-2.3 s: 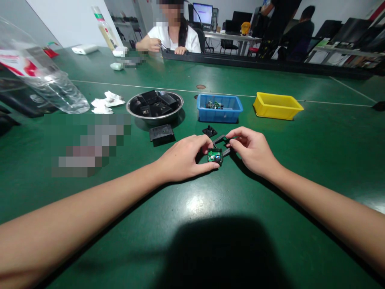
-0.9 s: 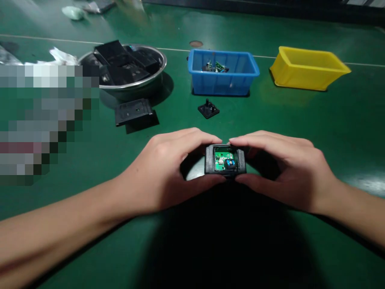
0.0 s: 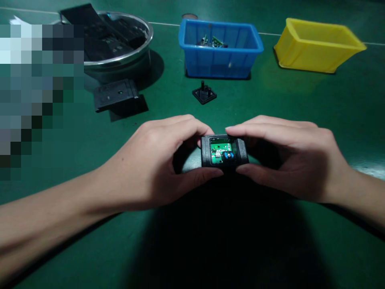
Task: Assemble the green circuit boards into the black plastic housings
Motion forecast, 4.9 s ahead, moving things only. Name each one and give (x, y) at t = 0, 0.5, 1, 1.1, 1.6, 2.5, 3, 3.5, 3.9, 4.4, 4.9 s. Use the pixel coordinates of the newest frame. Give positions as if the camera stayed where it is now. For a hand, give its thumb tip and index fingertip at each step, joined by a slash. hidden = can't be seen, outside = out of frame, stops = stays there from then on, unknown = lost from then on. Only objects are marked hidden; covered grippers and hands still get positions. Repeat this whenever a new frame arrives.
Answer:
left hand: (220, 172)/(213, 147) (219, 171)/(212, 146) (221, 171)/(210, 146) (222, 171)/(210, 147) (221, 170)/(211, 146) (219, 166)/(210, 145) (219, 166)/(215, 146) (213, 166)/(215, 147) (209, 164)/(213, 150) (214, 166)/(217, 144) (219, 166)/(214, 144)
right hand: (235, 171)/(222, 143) (236, 172)/(221, 144) (235, 170)/(220, 141) (236, 169)/(220, 140) (237, 168)/(222, 141) (238, 167)/(224, 143) (238, 167)/(228, 143) (237, 175)/(226, 148) (239, 179)/(228, 147) (239, 171)/(226, 138) (238, 169)/(225, 138)

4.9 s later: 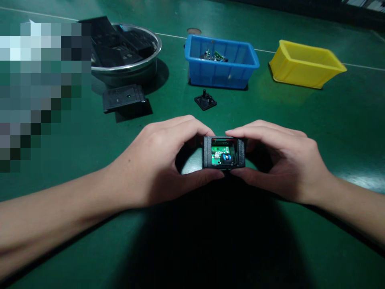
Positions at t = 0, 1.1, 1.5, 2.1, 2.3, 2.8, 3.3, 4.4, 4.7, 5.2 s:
right hand: (234, 172)/(223, 142) (232, 172)/(221, 143) (232, 173)/(221, 143) (232, 173)/(221, 145) (232, 173)/(221, 146) (230, 173)/(222, 146) (235, 134)/(228, 113) (230, 173)/(217, 140) (229, 172)/(219, 140) (230, 169)/(221, 139)

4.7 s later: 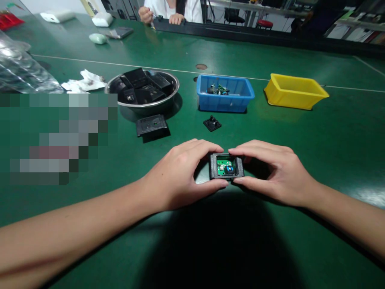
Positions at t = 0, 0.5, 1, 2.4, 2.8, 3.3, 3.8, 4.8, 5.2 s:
black plastic housing: (227, 166) (227, 166) (227, 166) (226, 167) (226, 168) (222, 164) (210, 148) stops
green circuit board: (226, 167) (227, 166) (226, 167) (225, 169) (226, 169) (221, 164) (210, 151) (212, 149) (208, 149)
small black cover plate: (212, 124) (212, 124) (212, 124) (212, 124) (212, 124) (212, 124) (231, 122) (229, 131) (218, 144)
left hand: (225, 181)/(222, 156) (226, 179)/(222, 158) (226, 180)/(219, 158) (227, 180)/(214, 163) (226, 181)/(218, 162) (218, 174)/(213, 161) (206, 159)/(206, 146) (208, 157)/(207, 145) (205, 158)/(205, 146)
right hand: (235, 182)/(226, 157) (236, 180)/(228, 156) (234, 182)/(227, 156) (234, 184)/(226, 159) (234, 188)/(226, 158) (210, 137)/(208, 123) (231, 121)/(224, 121) (232, 135)/(230, 130) (221, 146)/(220, 139)

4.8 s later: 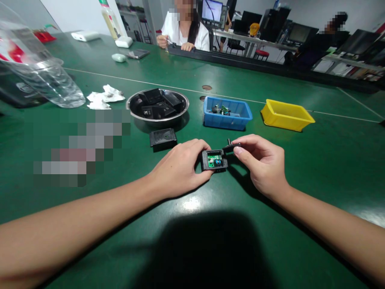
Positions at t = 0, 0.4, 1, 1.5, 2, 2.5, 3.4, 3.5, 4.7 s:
black plastic housing: (215, 160) (213, 161) (214, 162) (213, 163) (213, 164) (219, 158) (217, 166) (219, 162) (203, 148)
small black cover plate: (231, 147) (221, 157) (217, 158) (215, 160) (214, 162) (219, 156) (217, 168) (219, 164) (203, 146)
left hand: (211, 168)/(210, 157) (208, 169)/(209, 158) (207, 169)/(208, 158) (211, 170)/(211, 159) (212, 172)/(210, 161) (214, 164)/(218, 144) (217, 159)/(204, 173) (219, 162)/(208, 169) (239, 239)/(218, 227)
right hand: (233, 150)/(231, 146) (224, 160)/(223, 153) (223, 156)/(221, 150) (220, 167)/(214, 157) (217, 170)/(215, 168) (221, 155)/(221, 152) (219, 160)/(224, 166) (221, 156)/(224, 163) (202, 140)/(205, 149)

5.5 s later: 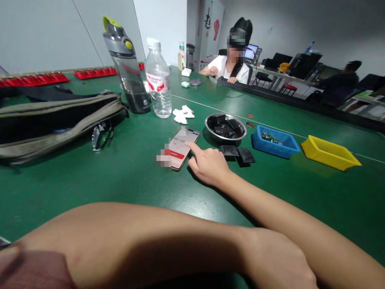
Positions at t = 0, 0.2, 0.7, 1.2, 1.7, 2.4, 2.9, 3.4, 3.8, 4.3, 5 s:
black plastic housing: hidden hidden hidden hidden (233, 116) (267, 134) (286, 207) (294, 220) (285, 230) hidden hidden
blue plastic bin: (276, 142) (276, 142) (276, 142) (276, 142) (276, 142) (276, 142) (276, 142) (276, 142) (291, 155) (313, 201) (337, 200)
left hand: outside outside outside/(283, 280) (299, 284)/(285, 273) (297, 272)/(284, 259) (286, 231)/(269, 223) (282, 190)/(271, 199) (292, 207)/(300, 203) (287, 251)/(291, 227) (301, 288)/(311, 281) (285, 216)/(302, 211)
right hand: (193, 158)/(187, 145) (193, 152)/(190, 140) (237, 121)/(231, 119) (223, 125)/(226, 133) (234, 115)/(236, 120) (265, 148)/(273, 136) (289, 217)/(292, 202) (287, 157)/(287, 146) (298, 171)/(300, 172) (336, 238)/(333, 233) (366, 242)/(353, 236)

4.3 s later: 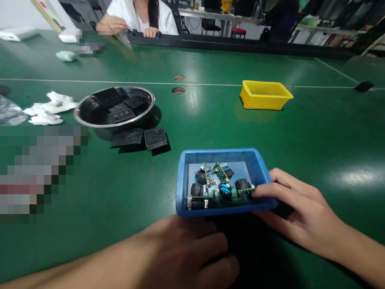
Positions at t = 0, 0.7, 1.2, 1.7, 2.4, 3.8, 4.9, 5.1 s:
blue plastic bin: (224, 181) (242, 174) (242, 175) (243, 175) (244, 169) (184, 94) stops
yellow plastic bin: (265, 95) (265, 95) (265, 95) (265, 95) (265, 95) (273, 76) (210, 125) (210, 123)
green circuit board: (199, 197) (199, 197) (213, 189) (212, 183) hidden (201, 197) (203, 205) (203, 205)
left hand: outside/(230, 279) (200, 211)/(217, 196) (201, 215)/(220, 199) (205, 207)/(209, 196) unknown
right hand: (260, 206)/(255, 203) (283, 203)/(271, 201) (279, 199)/(269, 202) (282, 200)/(272, 198) (275, 190)/(272, 189) (266, 102)/(270, 98) (224, 148)/(218, 149) (225, 146)/(220, 145)

